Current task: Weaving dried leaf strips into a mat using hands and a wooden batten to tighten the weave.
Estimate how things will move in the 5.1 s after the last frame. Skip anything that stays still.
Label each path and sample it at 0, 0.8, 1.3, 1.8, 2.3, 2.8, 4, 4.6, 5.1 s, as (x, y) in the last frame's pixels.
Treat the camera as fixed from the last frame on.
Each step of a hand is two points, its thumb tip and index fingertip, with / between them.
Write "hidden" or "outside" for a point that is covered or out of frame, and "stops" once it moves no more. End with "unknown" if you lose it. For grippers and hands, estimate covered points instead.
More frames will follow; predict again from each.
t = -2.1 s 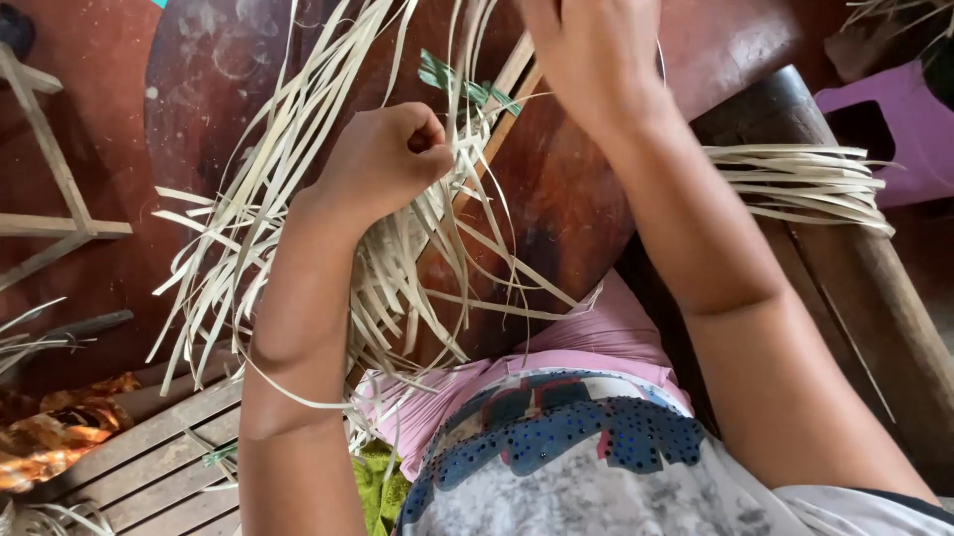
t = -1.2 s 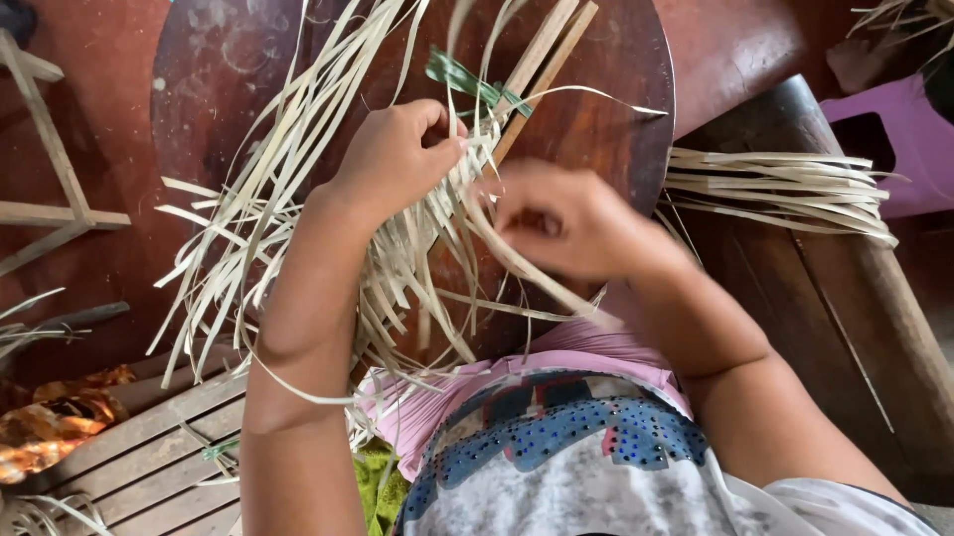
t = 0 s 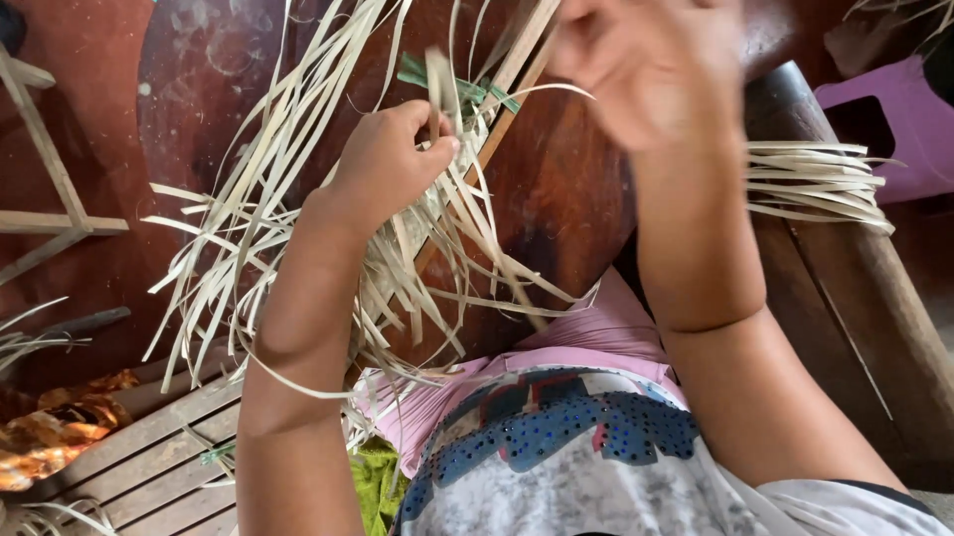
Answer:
partly woven leaf-strip mat: (414, 232) (415, 228) (420, 231) (421, 230) (421, 229) (424, 227) (409, 207) (435, 223) (426, 225)
tied pair of wooden battens: (510, 86) (530, 77) (528, 75) (518, 77) (528, 74) (526, 72) (518, 94) (561, 40) (540, 61)
left hand: (453, 146)/(447, 158) (457, 160)/(442, 171) (463, 140)/(434, 168) (456, 140)/(453, 131) (469, 144)/(451, 161) (476, 152)/(455, 149) (457, 85)/(417, 109) (476, 125)/(487, 127) (493, 128)/(495, 123)
right hand: (587, 23)/(575, 70) (471, 182)/(471, 175) (495, 151)/(497, 137) unknown

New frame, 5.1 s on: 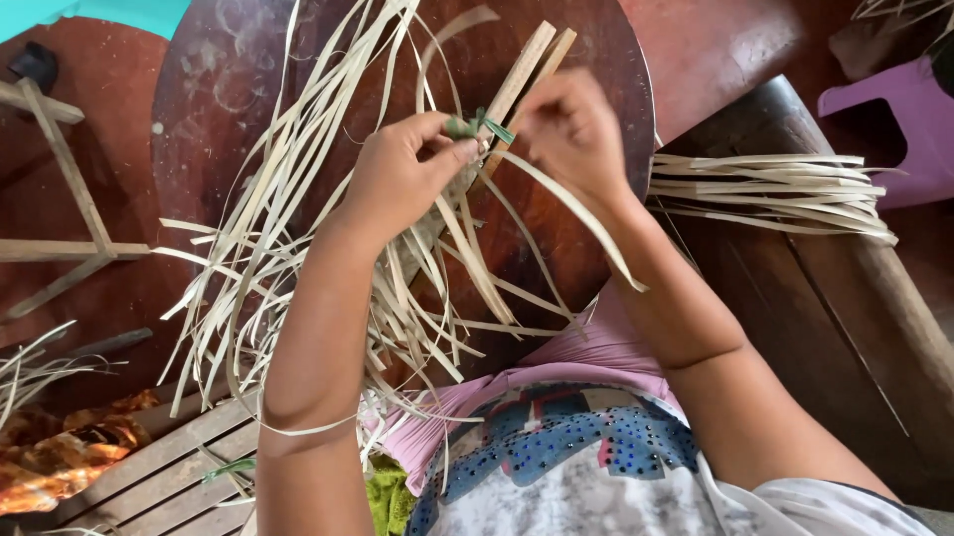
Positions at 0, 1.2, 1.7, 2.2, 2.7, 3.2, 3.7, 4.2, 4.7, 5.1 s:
partly woven leaf-strip mat: (414, 250) (417, 252) (421, 259) (423, 267) (427, 267) (428, 270) (399, 260) (360, 262) (357, 266) (374, 271)
tied pair of wooden battens: (519, 89) (526, 81) (523, 74) (519, 74) (523, 54) (525, 47) (519, 58) (515, 64) (510, 58) (514, 69)
left hand: (475, 154)/(478, 149) (452, 163)/(458, 158) (459, 161)/(449, 153) (450, 167)/(445, 140) (418, 166)/(444, 172) (432, 165)/(447, 168) (365, 162)/(386, 180) (272, 144)/(285, 133) outside (374, 162)/(324, 176)
right hand: (524, 121)/(522, 112) (474, 152)/(472, 148) (480, 153)/(471, 146) (479, 154)/(468, 130) (470, 131)/(469, 138) (468, 143)/(465, 141) (472, 142)/(462, 135) (468, 148)/(452, 145) (460, 148)/(449, 135) (463, 156)/(454, 137)

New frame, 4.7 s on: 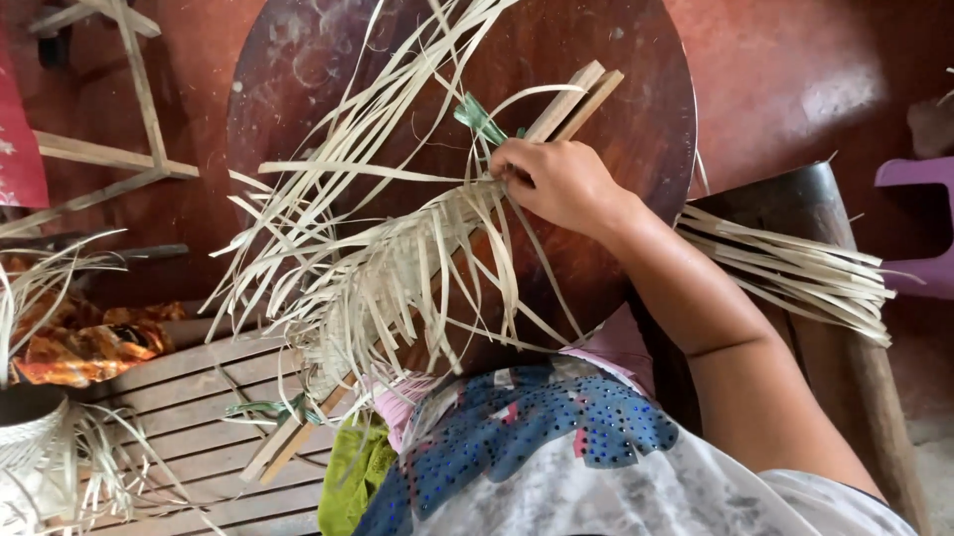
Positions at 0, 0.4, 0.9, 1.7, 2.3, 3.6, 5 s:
partly woven leaf-strip mat: (391, 265) (403, 271) (425, 261) (429, 270) (426, 275) (428, 263) (418, 255)
tied pair of wooden battens: (566, 112) (568, 120) (570, 110) (565, 108) (563, 106) (549, 107) (547, 110)
left hand: (254, 471)/(243, 474) (426, 194)/(380, 191) (487, 193)/(475, 205) (492, 195)/(490, 195) (492, 188)/(478, 198) (475, 183)/(469, 202) (485, 181)/(475, 181)
right hand: (503, 181)/(496, 167) (504, 186)/(500, 168) (507, 180)/(504, 167) (504, 183)/(504, 169) (504, 184)/(510, 175) (502, 209)/(497, 198) (547, 142)/(539, 162)

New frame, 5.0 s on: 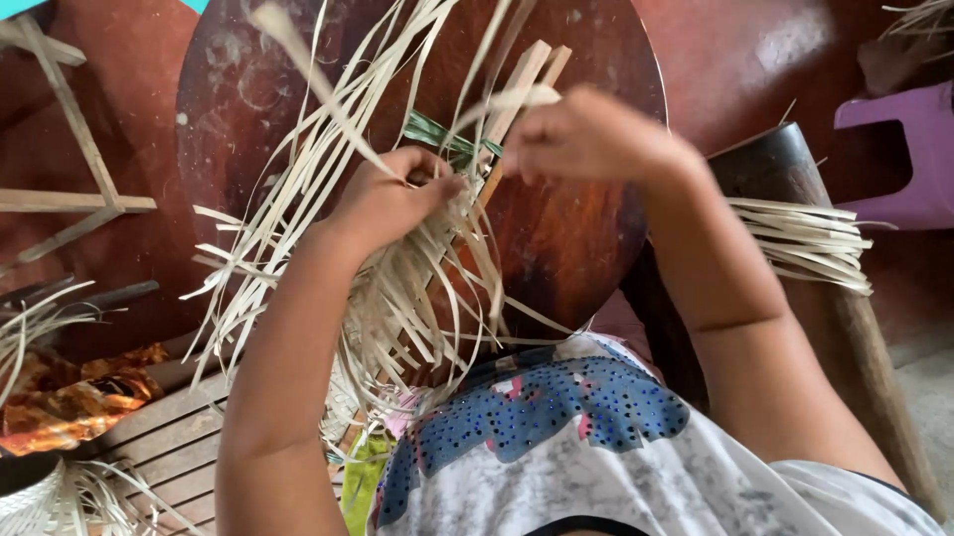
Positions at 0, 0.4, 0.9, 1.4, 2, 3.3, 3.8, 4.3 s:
tied pair of wooden battens: (516, 107) (530, 84) (523, 82) (516, 93) (508, 111) (507, 96) stops
left hand: (461, 190)/(450, 189) (437, 200)/(437, 206) (436, 198)/(437, 205) (438, 199)/(439, 209) (428, 200)/(435, 210) (442, 192)/(442, 198) (445, 196)/(447, 202) (444, 187)/(440, 211)
right hand: (519, 141)/(514, 162) (468, 178)/(488, 183) (461, 175)/(492, 174) (439, 174)/(444, 182) (450, 213)/(434, 209) (445, 174)/(451, 181) (446, 184)/(455, 181) (474, 213)/(468, 189)

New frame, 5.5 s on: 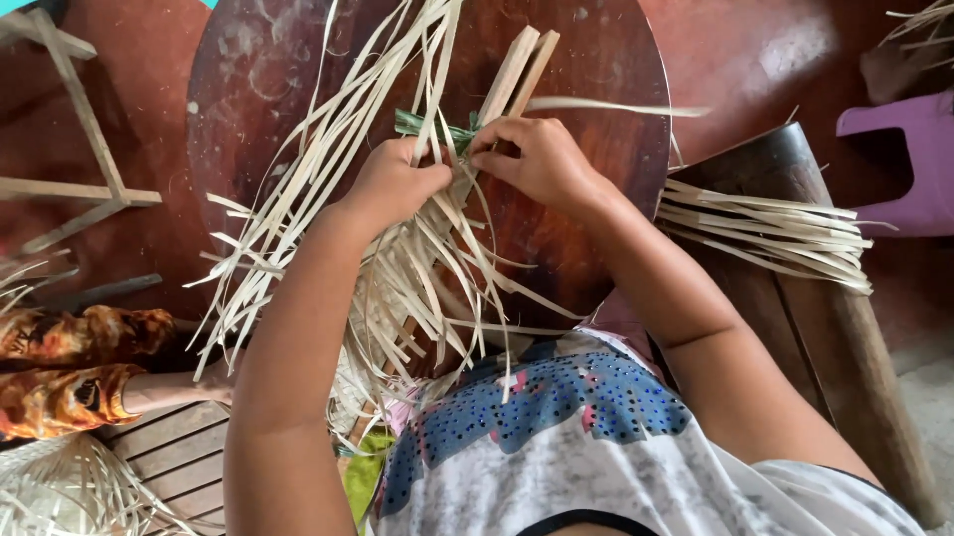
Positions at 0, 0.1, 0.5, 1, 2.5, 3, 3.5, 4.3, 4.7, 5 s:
tied pair of wooden battens: (513, 86) (514, 85) (514, 83) (517, 84) (512, 69) stops
left hand: (449, 184)/(435, 200) (455, 180)/(432, 199) (465, 177)/(424, 194) (462, 188)/(437, 202) (463, 179)/(443, 179) (451, 180)/(442, 172) (438, 165)/(439, 176) (452, 164)/(440, 159) (453, 149)/(446, 168) (448, 165)/(444, 181)
right hand: (471, 170)/(482, 158) (466, 165)/(469, 155) (465, 167)/(468, 148) (463, 167)/(462, 153) (463, 162)/(464, 160) (459, 162)/(467, 162) (464, 152)/(469, 157) (470, 158)/(470, 164) (472, 160)/(469, 162) (465, 160)/(462, 162)

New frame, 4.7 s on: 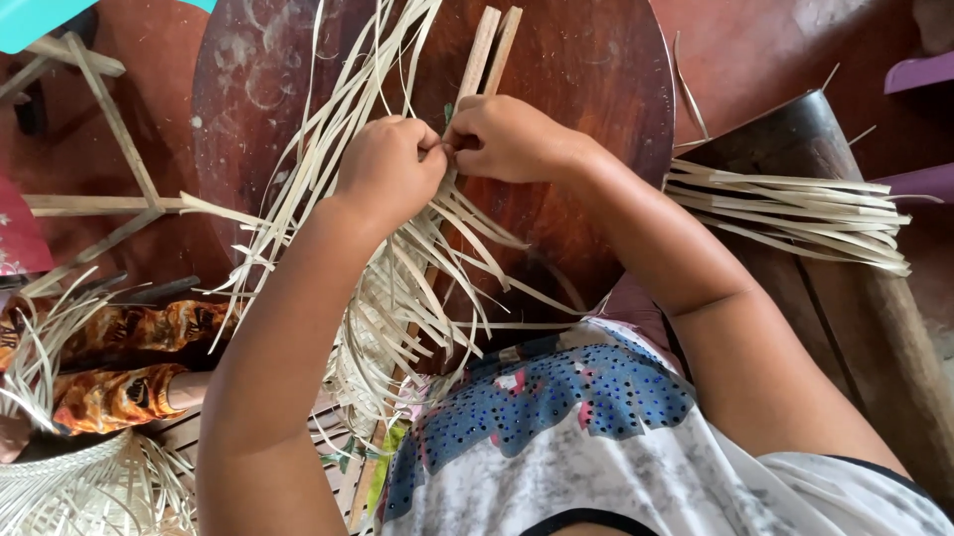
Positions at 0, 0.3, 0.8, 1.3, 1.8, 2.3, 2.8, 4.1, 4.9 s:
tied pair of wooden battens: (486, 63) (486, 65) (489, 65) (489, 64) (489, 66) (481, 64) (482, 69) (512, 81) (506, 93)
left hand: (437, 149)/(432, 168) (434, 165)/(432, 181) (436, 165)/(434, 177) (442, 166)/(435, 169) (425, 163)/(433, 180) (414, 141)/(381, 175) (427, 170)/(413, 157) (437, 185)/(434, 183) (431, 185)/(438, 189)
right hand: (458, 158)/(457, 160) (451, 158)/(450, 160) (453, 160)/(451, 162) (456, 157)/(460, 162) (452, 154)/(455, 162) (443, 157)/(456, 163) (447, 157)/(458, 164) (464, 163)/(461, 155) (455, 197)/(442, 188)

